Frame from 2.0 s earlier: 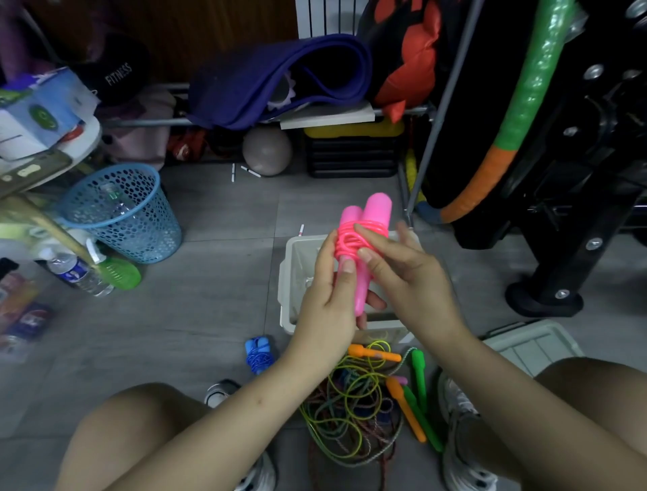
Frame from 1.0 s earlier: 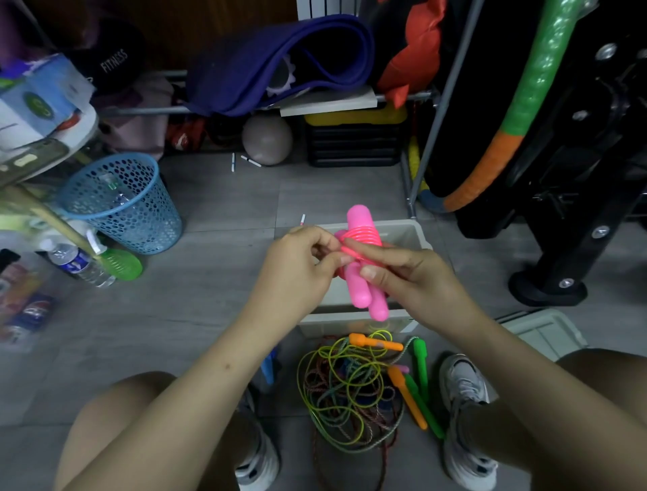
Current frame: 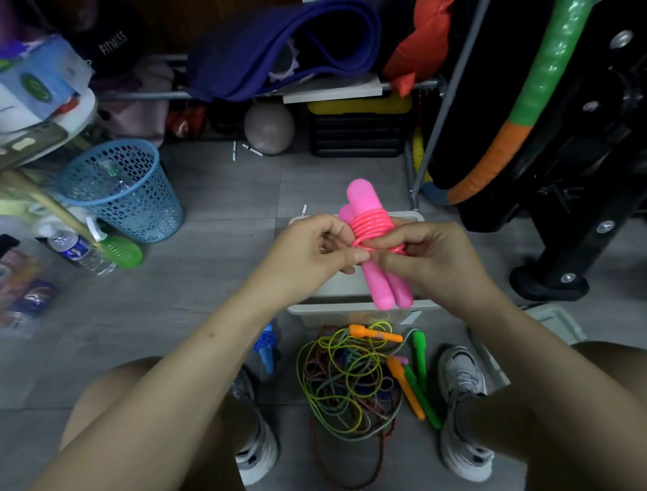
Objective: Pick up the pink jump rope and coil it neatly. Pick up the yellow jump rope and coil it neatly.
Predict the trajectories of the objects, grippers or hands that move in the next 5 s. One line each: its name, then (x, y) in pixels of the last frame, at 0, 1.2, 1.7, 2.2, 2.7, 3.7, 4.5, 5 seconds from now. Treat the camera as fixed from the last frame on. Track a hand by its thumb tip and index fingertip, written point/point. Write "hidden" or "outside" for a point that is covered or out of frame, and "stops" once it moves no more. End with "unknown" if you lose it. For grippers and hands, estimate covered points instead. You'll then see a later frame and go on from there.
pink jump rope: (375, 240) (378, 243) (370, 252) (369, 240) (352, 250) (252, 290) (238, 348) (244, 335)
blue jump rope: (265, 342) (265, 342) (265, 342) (265, 342) (265, 342) (265, 342) (253, 331) (259, 322)
left hand: (363, 254)/(356, 246) (362, 260)/(364, 246) (359, 256)/(353, 257) (339, 236)/(341, 222) (343, 231)/(336, 210) (252, 296)/(247, 279) (240, 353)/(233, 343) (247, 340)/(231, 332)
right hand: (371, 259)/(368, 247) (374, 251)/(380, 242) (362, 265)/(372, 255) (374, 251)/(372, 220) (360, 246)/(353, 218) (282, 270)/(278, 270) (256, 352)/(265, 333) (263, 339)/(273, 317)

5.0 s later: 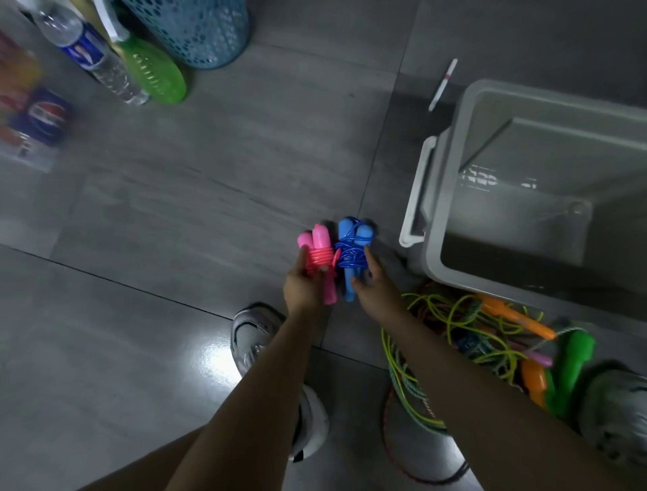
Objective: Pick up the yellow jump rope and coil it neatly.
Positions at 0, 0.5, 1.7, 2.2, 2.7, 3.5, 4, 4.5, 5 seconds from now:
pink jump rope: (320, 258) (335, 286) stops
yellow jump rope with orange handles: (470, 342) (470, 342) (479, 349) (521, 365) outside hidden outside hidden hidden
blue jump rope: (353, 253) (367, 264) stops
left hand: (325, 269)/(303, 248) (364, 298)/(350, 269) (520, 360)/(507, 342) (554, 340)/(549, 356) outside unknown
right hand: (350, 274)/(366, 245) (390, 302)/(397, 278) (527, 372)/(522, 369) (564, 360)/(553, 350) outside unknown

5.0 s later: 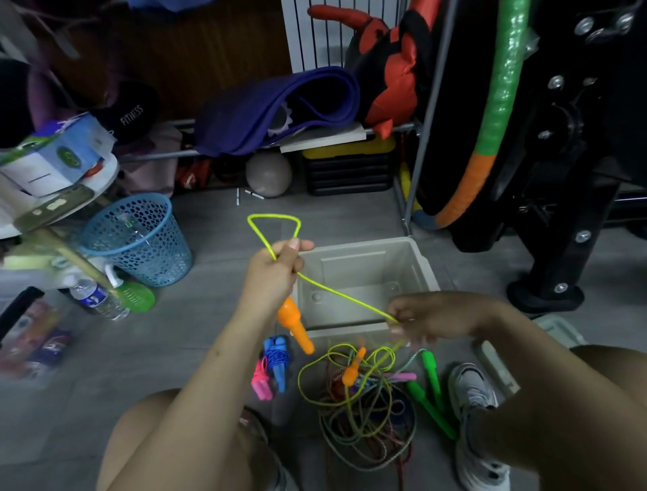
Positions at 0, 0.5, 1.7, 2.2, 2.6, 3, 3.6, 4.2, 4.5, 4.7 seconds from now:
yellow jump rope with orange handles: (323, 299) (373, 302) (375, 299) (357, 288) (322, 271) (373, 293) (333, 281) (371, 292) (351, 282) (345, 284)
left hand: (293, 239)/(313, 245) (394, 299)/(397, 300) (395, 303)/(389, 298) (359, 254)/(367, 269) (331, 248)/(326, 260) (392, 298)/(391, 292) (331, 242)/(347, 258) (398, 316)/(387, 285) (367, 266)/(370, 272) (351, 247)/(354, 262)
right hand: (387, 330)/(394, 333) (407, 240)/(388, 244) (396, 246)/(376, 253) (378, 290)/(356, 304) (398, 299)/(402, 311) (407, 240)/(391, 257) (382, 333)/(382, 343) (403, 244)/(389, 254) (407, 235)/(392, 254) (385, 283)/(367, 294)

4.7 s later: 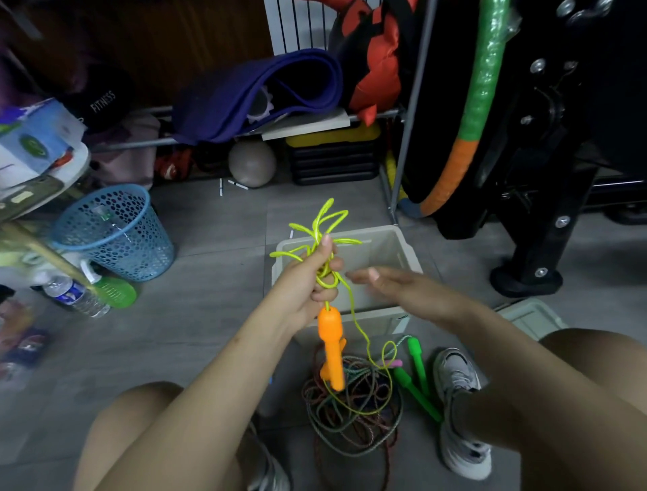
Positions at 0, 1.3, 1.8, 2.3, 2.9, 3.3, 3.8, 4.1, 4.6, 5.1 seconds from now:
yellow jump rope with orange handles: (326, 273) (325, 271) (314, 269) (336, 278) (298, 264) (307, 263) (347, 274) (352, 281) (331, 270) (333, 288)
left hand: (331, 236)/(334, 251) (326, 238)/(333, 250) (334, 265)/(325, 263) (353, 277)/(347, 275) (299, 239)/(302, 248) (320, 256)/(311, 251) (378, 293)/(369, 263) (366, 277)/(362, 276) (326, 247)/(329, 259) (316, 239)/(321, 252)
right hand: (366, 271)/(349, 284) (353, 292)/(348, 316) (379, 244)/(381, 269) (384, 226)/(376, 254) (373, 327)/(382, 339) (391, 257)/(385, 269) (385, 235)/(367, 245) (395, 232)/(371, 235) (368, 286)/(357, 281) (342, 328)/(344, 302)

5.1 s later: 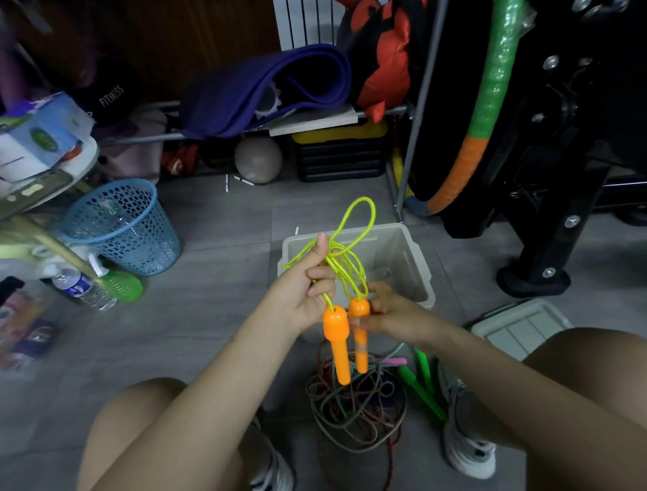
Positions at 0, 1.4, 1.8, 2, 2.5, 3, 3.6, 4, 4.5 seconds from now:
yellow jump rope with orange handles: (342, 283) (368, 337) (361, 328) (364, 331) (370, 336) (369, 325) (364, 315) (357, 303) (351, 293)
left hand: (326, 235)/(331, 248) (366, 316)/(372, 308) (374, 307)/(372, 287) (375, 321)/(383, 311) (383, 329)/(392, 328) (391, 315)/(397, 326) (381, 301)/(388, 316) (373, 292)/(382, 310) (366, 286)/(374, 300)
right hand: (349, 324)/(352, 298) (373, 282)/(380, 275) (365, 284)/(360, 285) (367, 281)/(364, 278) (362, 281)/(364, 279) (366, 267)/(370, 270) (370, 257)/(380, 268) (403, 232)/(364, 241) (385, 253)/(389, 267)

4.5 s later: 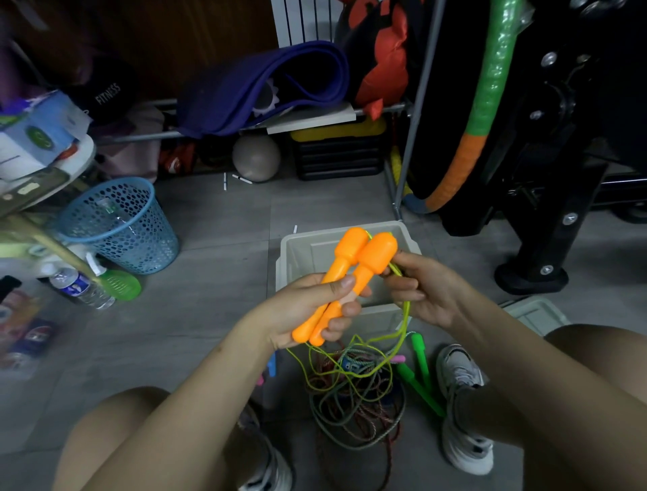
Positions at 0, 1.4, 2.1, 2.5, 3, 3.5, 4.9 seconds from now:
yellow jump rope with orange handles: (349, 291) (340, 280) (330, 278) (322, 273) (359, 312) (354, 302) (349, 260)
left hand: (363, 283)/(372, 297) (346, 256)/(357, 265) (336, 251)/(344, 253) (323, 246)/(325, 247) (366, 334)/(357, 323) (355, 325)/(360, 316) (352, 255)/(344, 259)
right hand: (382, 251)/(386, 265) (365, 263)/(354, 247) (348, 277)/(332, 282) (363, 280)/(373, 277) (349, 291)/(357, 267) (371, 226)/(356, 277) (356, 258)/(350, 286)

